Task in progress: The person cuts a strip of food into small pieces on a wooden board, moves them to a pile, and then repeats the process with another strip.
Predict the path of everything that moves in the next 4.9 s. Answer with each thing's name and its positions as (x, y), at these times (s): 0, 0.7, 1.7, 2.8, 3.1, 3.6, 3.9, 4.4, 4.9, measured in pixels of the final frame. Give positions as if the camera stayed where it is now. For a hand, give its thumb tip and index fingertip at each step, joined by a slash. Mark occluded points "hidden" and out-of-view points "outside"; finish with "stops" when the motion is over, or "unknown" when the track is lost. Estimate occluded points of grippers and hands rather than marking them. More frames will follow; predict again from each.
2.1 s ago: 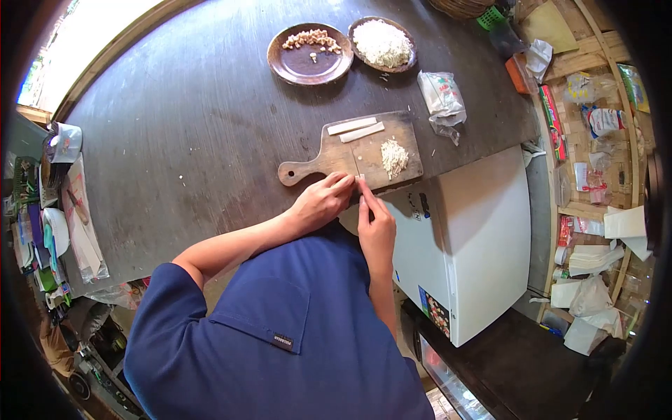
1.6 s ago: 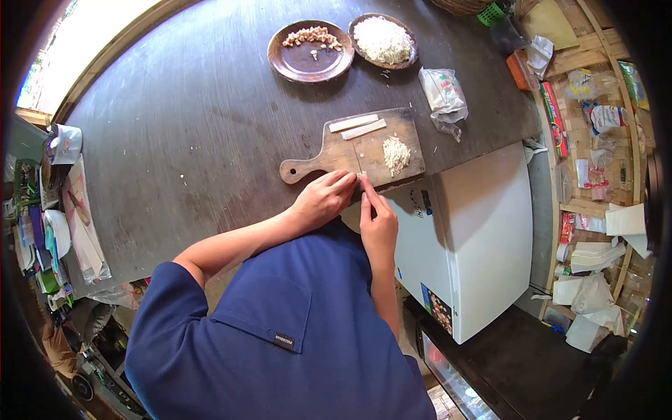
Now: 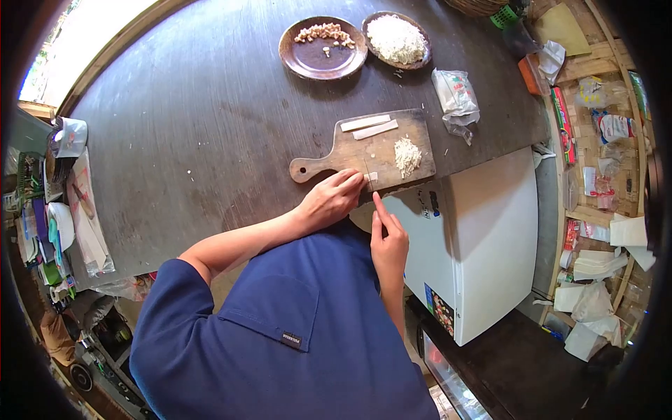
right hand: (376, 213)/(376, 192) (373, 215)/(374, 193) (369, 208)/(370, 185) (369, 202)/(369, 180) (370, 219)/(371, 196) (370, 213)/(371, 191) stops

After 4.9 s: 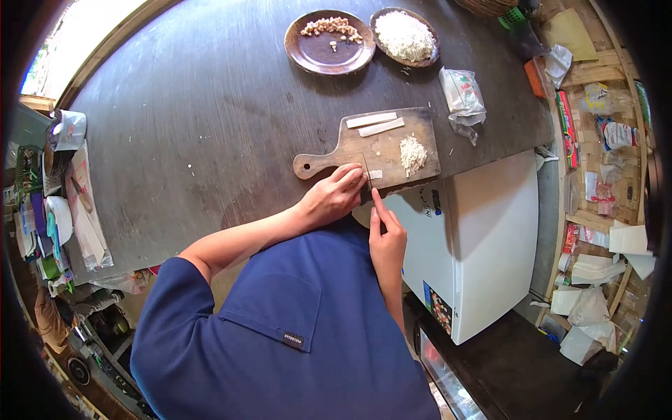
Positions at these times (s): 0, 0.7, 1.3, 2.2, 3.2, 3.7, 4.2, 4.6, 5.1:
kitchen knife: (374, 189) (373, 191) (371, 185) (374, 188) (379, 206) (387, 203) (410, 189) (398, 199) (397, 198)
pale food strip: (364, 175) (364, 176) (363, 177) (363, 177) (358, 177) (360, 176) (377, 163) stops
left hand: (354, 192)/(366, 175) (354, 194)/(365, 175) (354, 193)/(364, 177) (354, 194)/(363, 178) (344, 185)/(352, 175) (347, 180)/(353, 174) (371, 171)/(380, 163) (375, 183)/(386, 168) (371, 184)/(386, 168)
right hand: (374, 210)/(375, 188) (373, 212)/(374, 191) (371, 206)/(373, 184) (372, 209)/(374, 187) (381, 230)/(383, 209) (398, 219)/(395, 201) (407, 212)/(411, 190) (396, 225)/(401, 201) (393, 223)/(399, 199)

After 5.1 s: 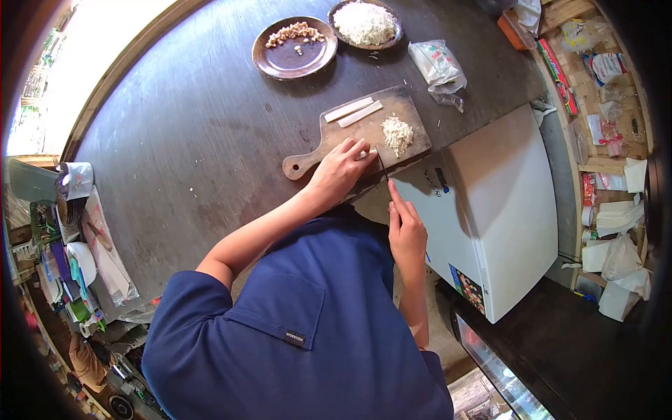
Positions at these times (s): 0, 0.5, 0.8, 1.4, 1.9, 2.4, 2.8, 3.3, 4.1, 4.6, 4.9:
kitchen knife: (388, 180) (390, 180) (385, 168) (388, 180) (389, 180) (385, 174) (389, 184) (385, 180) (382, 174) (381, 180) (377, 170)
right hand: (391, 206)/(391, 181) (394, 206)/(392, 181) (389, 193)/(388, 168) (394, 207)/(392, 183) (390, 209)/(389, 185) (386, 195)/(387, 171) (391, 210)/(392, 186) (384, 204)/(386, 181) (379, 197)/(381, 173) (379, 204)/(382, 180) (376, 193)/(379, 169)

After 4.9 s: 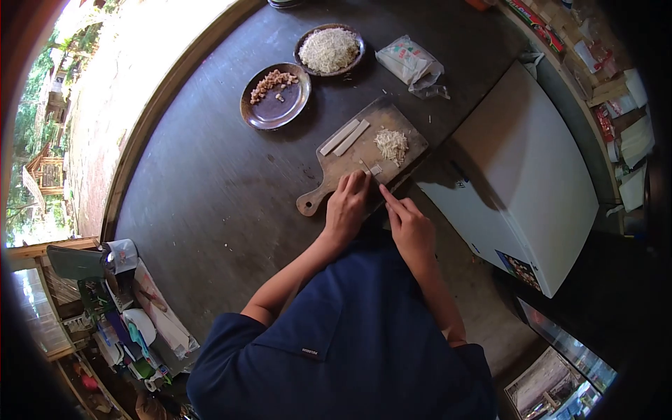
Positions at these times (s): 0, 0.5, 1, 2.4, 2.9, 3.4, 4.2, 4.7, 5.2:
pale food strip: (368, 173) (366, 174) (365, 174) hidden hidden hidden hidden (356, 181) (358, 179)
right hand: (386, 207)/(381, 185) (389, 216)/(384, 193) (386, 209)/(380, 187) (386, 215)/(381, 192) (387, 218)/(382, 195) (385, 216)/(379, 194) (384, 219)/(379, 198) stops

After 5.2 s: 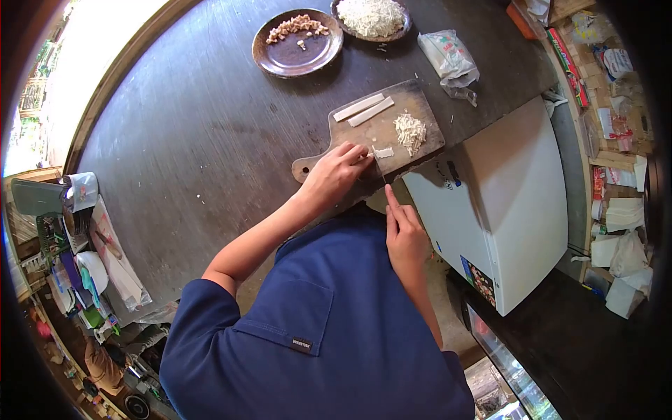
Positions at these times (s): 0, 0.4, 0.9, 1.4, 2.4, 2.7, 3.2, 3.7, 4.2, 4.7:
kitchen knife: (386, 183) (384, 179) (384, 179) (379, 172) (380, 178) (378, 172) (380, 175) (380, 180) (378, 176) (375, 170)
right hand: (388, 209)/(387, 185) (386, 206)/(385, 180) (384, 209)/(385, 181) (381, 200)/(382, 172) (379, 207)/(380, 180) (379, 200)/(378, 174) (382, 204)/(381, 178) (380, 209)/(380, 183) (379, 203)/(378, 178) (378, 198)/(377, 172)

